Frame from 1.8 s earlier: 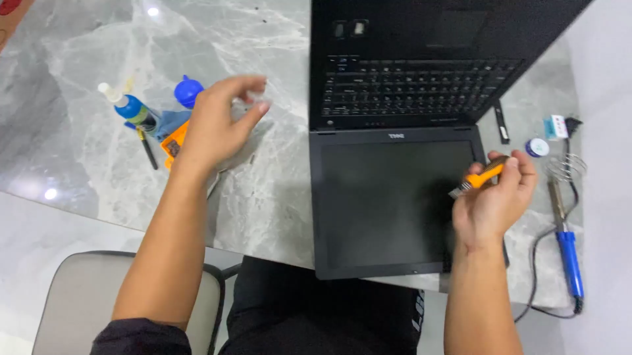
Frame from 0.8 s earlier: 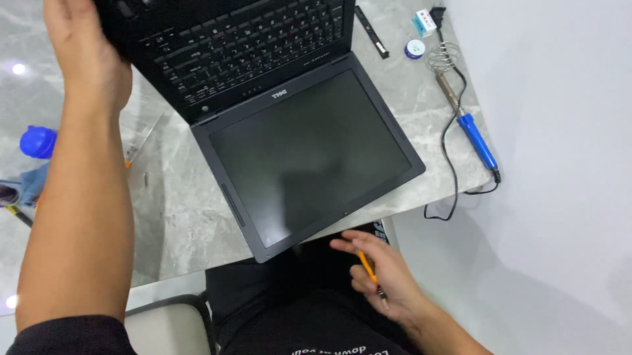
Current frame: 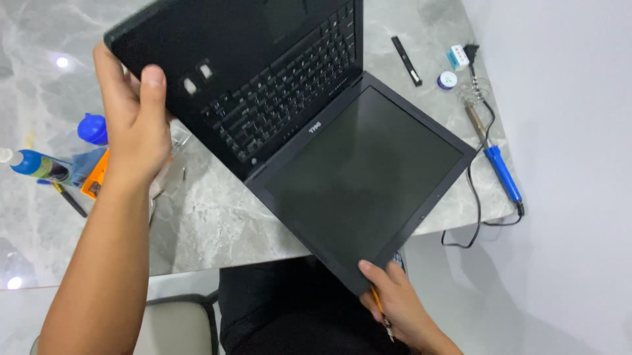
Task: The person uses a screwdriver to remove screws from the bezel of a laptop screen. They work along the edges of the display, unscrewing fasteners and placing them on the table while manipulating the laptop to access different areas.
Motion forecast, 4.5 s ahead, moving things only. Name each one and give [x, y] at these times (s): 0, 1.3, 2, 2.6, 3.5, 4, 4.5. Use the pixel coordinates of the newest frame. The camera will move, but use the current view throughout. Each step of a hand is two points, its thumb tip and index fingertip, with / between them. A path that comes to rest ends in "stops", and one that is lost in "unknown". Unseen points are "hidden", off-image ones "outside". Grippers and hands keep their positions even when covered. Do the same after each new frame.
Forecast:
black Dell laptop: [308, 121] [351, 109] [354, 99] [349, 95] [353, 72] [345, 80] [339, 68]
orange and black screwdriver: [378, 303] [608, 60] [489, 121] [453, 134] outside outside outside
left hand: [150, 66]/[140, 41] [277, 248]/[252, 218] [284, 226]/[243, 187] [240, 179]/[220, 159] [544, 80]/[553, 15] [530, 89]/[550, 30] [496, 102]/[552, 42]
right hand: [362, 259]/[375, 279] [581, 28]/[588, 29] [464, 106]/[471, 114] [428, 113]/[440, 140] outside outside outside

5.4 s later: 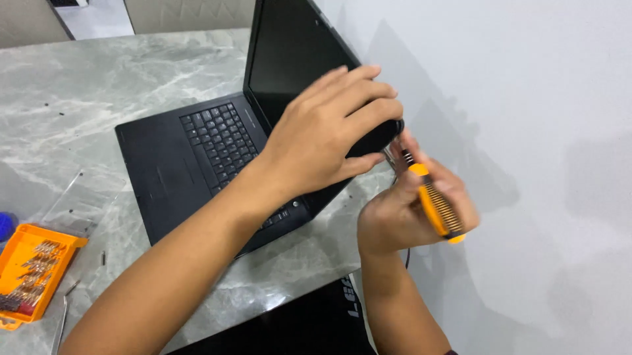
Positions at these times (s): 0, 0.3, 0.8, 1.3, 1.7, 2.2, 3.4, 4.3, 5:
black Dell laptop: [257, 133] [256, 131] [251, 132] [254, 134] [269, 156] [268, 149] [242, 169] [189, 171] [209, 234]
orange and black screwdriver: [433, 199] [469, 168] [414, 130] [415, 121] [404, 165] [348, 200] [353, 122] [335, 42] [389, 221]
left hand: [379, 158]/[393, 114] [379, 155]/[389, 113] [374, 156]/[389, 112] [377, 155]/[382, 120] [254, 121]/[248, 67] [155, 132]/[136, 119] [178, 274]/[159, 299] outside/[15, 37] [86, 252]/[84, 247]
right hand: [418, 172]/[444, 188] [452, 148]/[478, 148] [381, 130]/[395, 129] [375, 135]/[397, 128] [365, 154]/[383, 126] [332, 180]/[332, 182] [338, 105]/[348, 125] [310, 26]/[310, 11] [375, 188]/[375, 179]

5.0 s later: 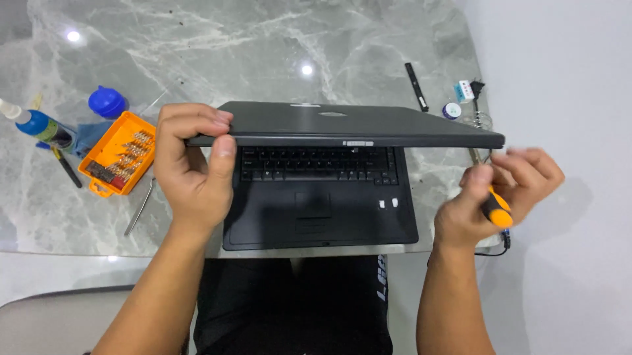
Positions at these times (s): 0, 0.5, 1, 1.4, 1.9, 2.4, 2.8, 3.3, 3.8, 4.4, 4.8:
black Dell laptop: [321, 158] [347, 147] [352, 144] [354, 143] [351, 143] [348, 145] [353, 143] [352, 142] [375, 144] [357, 167] [348, 174]
orange and black screwdriver: [495, 207] [563, 202] [538, 203] [537, 201] [528, 201] [553, 184] [554, 179] [528, 197] [529, 199] [527, 195] [534, 177]
left hand: [224, 134]/[219, 131] [321, 141]/[308, 147] [322, 129]/[317, 143] [320, 131]/[317, 147] [316, 124]/[310, 152] [316, 123]/[313, 150] [314, 126]/[312, 149] [312, 128]/[305, 160] [370, 133]/[365, 131] [420, 136]/[447, 129] [416, 139]/[436, 126]
right hand: [490, 169]/[494, 159] [527, 162]/[545, 167] [489, 169]/[513, 170] [488, 170]/[511, 170] [487, 161]/[499, 164] [494, 159]/[514, 160] [492, 157]/[518, 156] [474, 154]/[490, 160] [478, 164]/[502, 166] [478, 162]/[489, 161] [483, 154]/[491, 153]

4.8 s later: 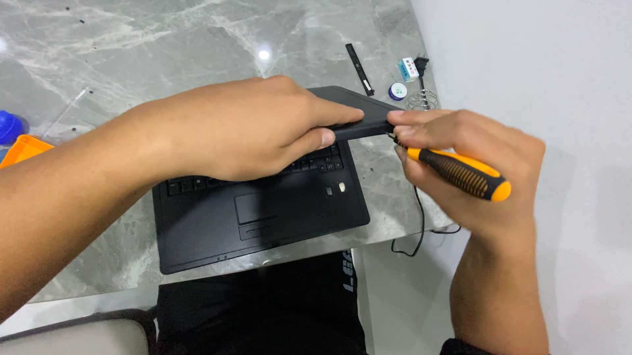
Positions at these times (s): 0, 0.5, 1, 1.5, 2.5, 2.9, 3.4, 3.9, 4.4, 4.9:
black Dell laptop: [265, 182] [255, 186] [270, 187] [251, 140] [241, 137] [224, 130] [218, 124] [214, 128] [228, 153] [190, 150]
orange and black screwdriver: [452, 168] [441, 168] [447, 115] [440, 180] [456, 191] [360, 170] [362, 169] [363, 164] [404, 160] [398, 186]
left hand: [330, 135]/[358, 116] [329, 137]/[350, 117] [330, 147]/[341, 144] [139, 182]/[147, 129] [102, 145]/[119, 148] [97, 143]/[118, 144] [100, 141]/[121, 146] [99, 141]/[120, 147] [61, 180]/[55, 149] [125, 133]/[110, 101]
right hand: [401, 146]/[407, 144] [395, 141]/[400, 146] [394, 144]/[394, 128] [395, 139]/[402, 148] [441, 143]/[429, 157] [346, 124]/[366, 124] [337, 125]/[373, 125] [335, 125]/[371, 124] [392, 131]/[421, 103] [378, 176]/[381, 163]

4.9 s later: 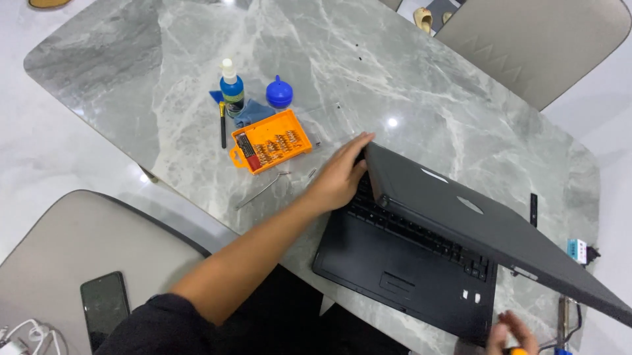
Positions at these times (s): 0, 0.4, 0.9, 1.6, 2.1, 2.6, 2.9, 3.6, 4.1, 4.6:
black Dell laptop: [439, 225] [435, 228] [426, 225] [430, 222] [421, 191] [425, 178] [426, 176] [432, 176] [446, 175] [451, 178]
orange and black screwdriver: [517, 351] [477, 343] [573, 338] [596, 320] [617, 207] outside outside [559, 198] [553, 205] [561, 222]
left hand: [365, 162]/[370, 134] [357, 160]/[365, 144] [349, 183]/[327, 128] [353, 202]/[339, 162] [354, 204]/[347, 164] [355, 204]/[350, 167] [356, 203]/[351, 166] [364, 175]/[350, 143] [383, 156]/[376, 135] [387, 145]/[384, 131]
right hand: [501, 325]/[508, 315] [452, 331]/[490, 301] [540, 310]/[546, 284] [606, 299]/[631, 276] outside outside/[631, 88] [600, 54]/[608, 66] [536, 174]/[531, 186] [537, 189]/[531, 189] [542, 208]/[539, 206]

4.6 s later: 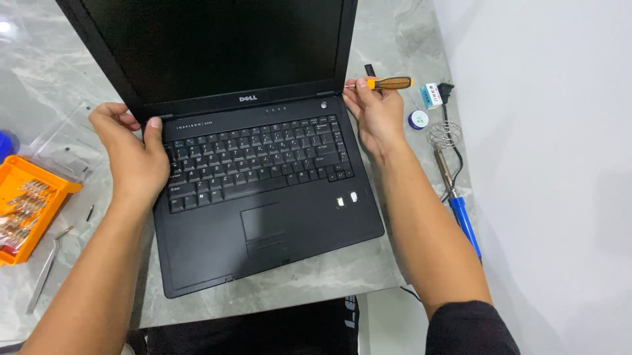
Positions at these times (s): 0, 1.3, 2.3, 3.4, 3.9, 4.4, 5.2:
black Dell laptop: [250, 109] [235, 112] [220, 184] [260, 171] [258, 171] [249, 174] [264, 175]
orange and black screwdriver: [383, 84] outside [465, 214] [534, 182] [519, 184] [508, 191] [436, 81]
left hand: [150, 121]/[126, 109] outside [107, 250]/[3, 214] [85, 196]/[70, 175] [92, 202]/[57, 193] [124, 212]/[43, 201] [236, 292]/[213, 243]
right hand: [360, 80]/[358, 80] outside [438, 171]/[470, 135] [463, 143]/[511, 157] [445, 140]/[479, 168] [438, 140]/[473, 168] [412, 70]/[406, 71]

